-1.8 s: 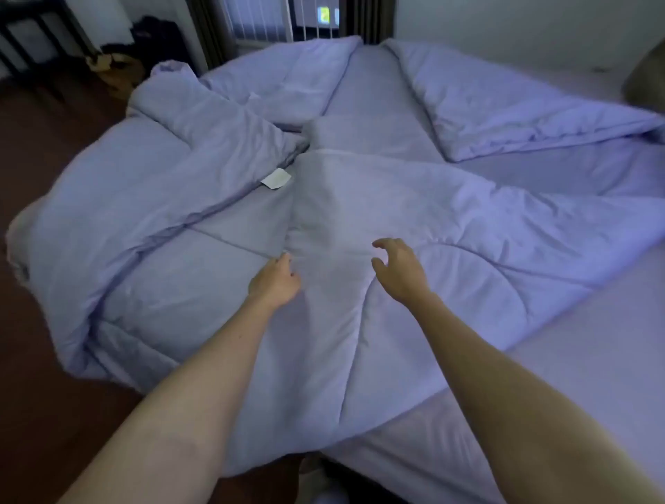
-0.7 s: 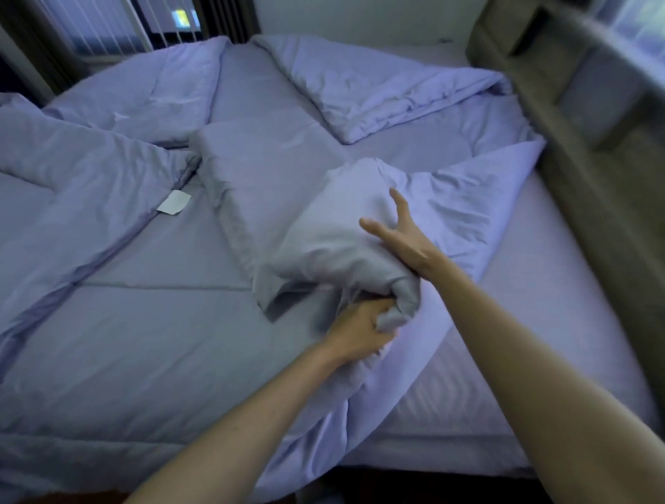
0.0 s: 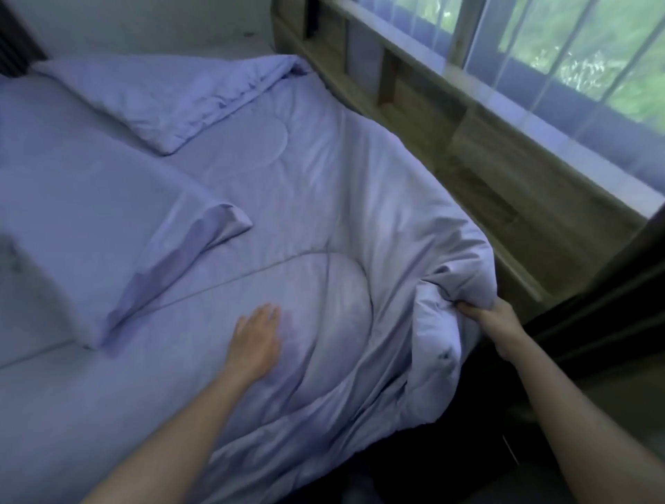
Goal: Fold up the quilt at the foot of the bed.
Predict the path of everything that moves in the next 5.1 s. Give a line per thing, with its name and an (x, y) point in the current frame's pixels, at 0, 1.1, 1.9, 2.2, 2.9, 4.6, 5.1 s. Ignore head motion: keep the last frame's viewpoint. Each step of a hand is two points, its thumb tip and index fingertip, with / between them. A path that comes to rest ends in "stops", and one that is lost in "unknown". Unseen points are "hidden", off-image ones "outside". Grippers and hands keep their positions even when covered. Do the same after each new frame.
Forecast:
lavender quilt: (249, 270) (143, 286) (143, 286) (143, 286) (143, 286) outside outside
left hand: (279, 341)/(277, 325) (228, 337)/(232, 326) unknown
right hand: (457, 307)/(461, 300) (310, 283)/(305, 274) outside outside outside outside outside

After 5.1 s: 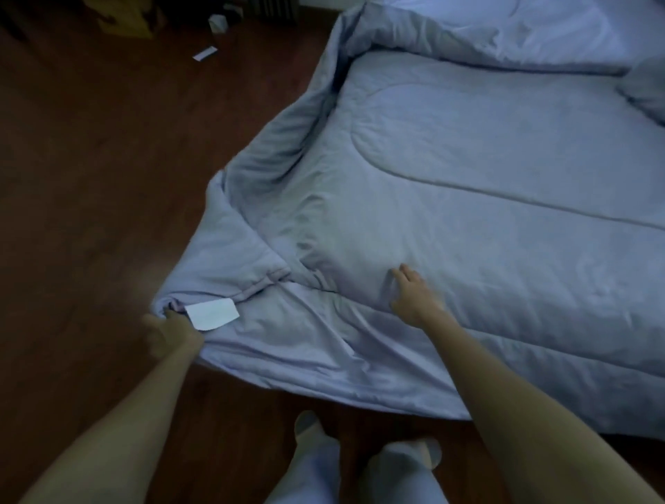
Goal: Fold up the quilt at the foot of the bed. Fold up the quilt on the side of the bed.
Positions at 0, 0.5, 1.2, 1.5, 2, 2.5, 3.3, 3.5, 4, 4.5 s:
lavender quilt: (510, 191) (473, 182) (493, 145) (493, 145) (493, 145) (493, 145) (493, 145) (493, 145) (493, 145) (505, 133)
right hand: (394, 297)/(398, 265) (382, 295)/(383, 260) (376, 232)/(374, 215) (274, 89)/(265, 74) outside outside outside outside outside (403, 31)/(411, 57)

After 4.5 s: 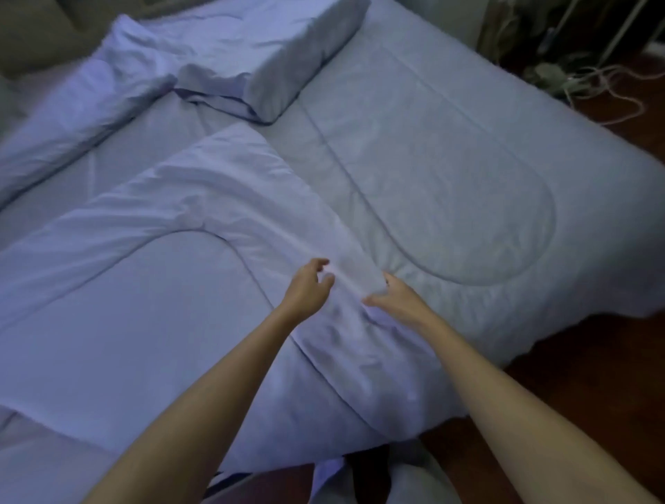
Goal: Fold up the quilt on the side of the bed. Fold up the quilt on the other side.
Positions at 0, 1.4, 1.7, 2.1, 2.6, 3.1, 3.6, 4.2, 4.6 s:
lavender quilt: (332, 197) (196, 300) (164, 337) (152, 343) outside stops
left hand: (330, 276)/(325, 263) outside outside outside outside unknown
right hand: (361, 298)/(374, 278) outside outside outside outside unknown

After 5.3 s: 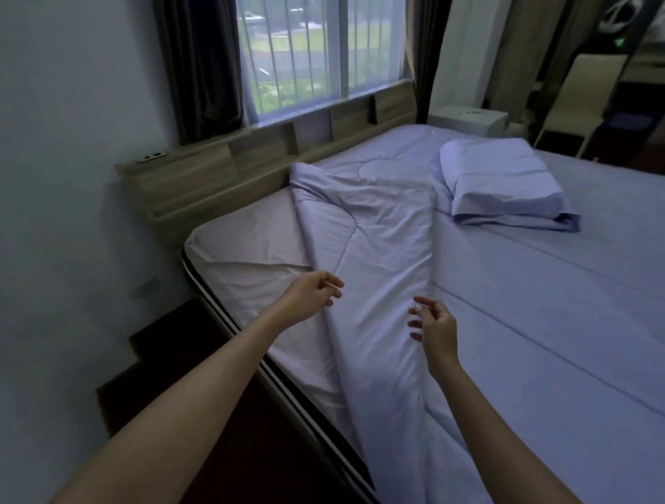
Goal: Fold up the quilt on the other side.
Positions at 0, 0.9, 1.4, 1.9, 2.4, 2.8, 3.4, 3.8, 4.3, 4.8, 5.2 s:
lavender quilt: (499, 281) (449, 275) (401, 281) (337, 250) (343, 249) (336, 226) (309, 209) (502, 355) stops
left hand: (332, 289)/(341, 289) (359, 297)/(369, 286) (303, 245)/(315, 240) (189, 282)/(182, 285) (251, 285)/(254, 284) (234, 236)/(236, 220) (206, 226)/(198, 227) (268, 239)/(281, 238) (210, 223)/(209, 232) (230, 234)/(233, 229) (273, 299)/(291, 295)
right hand: (421, 309)/(414, 300) (303, 335)/(314, 320) (252, 370)/(257, 336) (245, 377)/(253, 347) (281, 321)/(288, 314) (306, 284)/(319, 272) (262, 238)/(276, 234) (303, 311)/(322, 318) (272, 237)/(283, 236) (272, 253)/(287, 250) (342, 332)/(362, 341)

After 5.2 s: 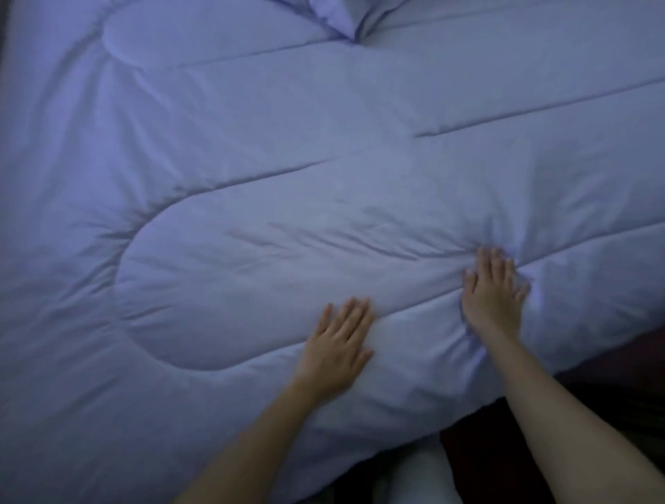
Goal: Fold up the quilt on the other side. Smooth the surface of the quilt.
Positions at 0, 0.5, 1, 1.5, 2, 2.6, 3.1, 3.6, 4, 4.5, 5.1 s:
left hand: (363, 342)/(359, 310) (374, 208)/(345, 195) (532, 222)/(514, 201) (471, 193)/(442, 178) outside (610, 178)/(574, 170) outside outside outside outside outside
right hand: (477, 267)/(492, 251) (476, 237)/(463, 216) outside (551, 264)/(534, 244) outside outside/(654, 159) outside outside outside outside outside

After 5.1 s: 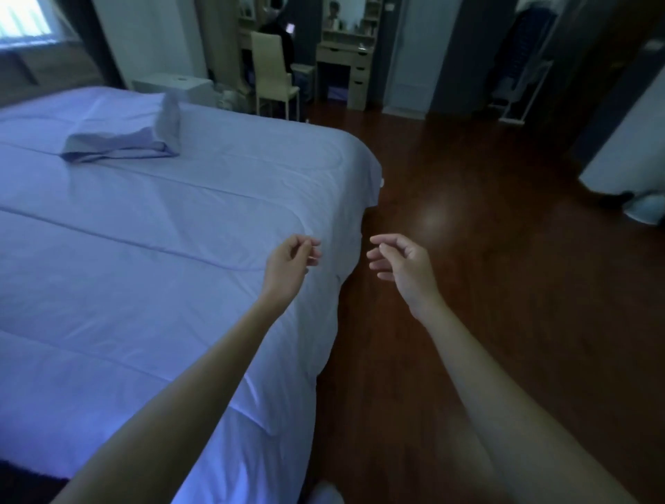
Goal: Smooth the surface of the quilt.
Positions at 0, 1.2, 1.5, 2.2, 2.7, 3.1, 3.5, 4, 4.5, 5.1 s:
left hand: (306, 243)/(318, 247) (238, 201)/(224, 200) (235, 258)/(215, 261) (254, 239)/(236, 247) (301, 187)/(287, 189) (281, 209)/(267, 214) (303, 176)/(291, 181) (321, 149)/(311, 149) (303, 172)/(295, 176) (302, 172)/(294, 175)
right hand: (385, 247)/(370, 243) (250, 173)/(243, 172) (240, 219)/(234, 219) (281, 212)/(270, 208) (330, 159)/(330, 156) (303, 192)/(294, 197) (315, 158)/(308, 157) (338, 132)/(335, 133) (305, 158)/(296, 161) (322, 129)/(320, 127)

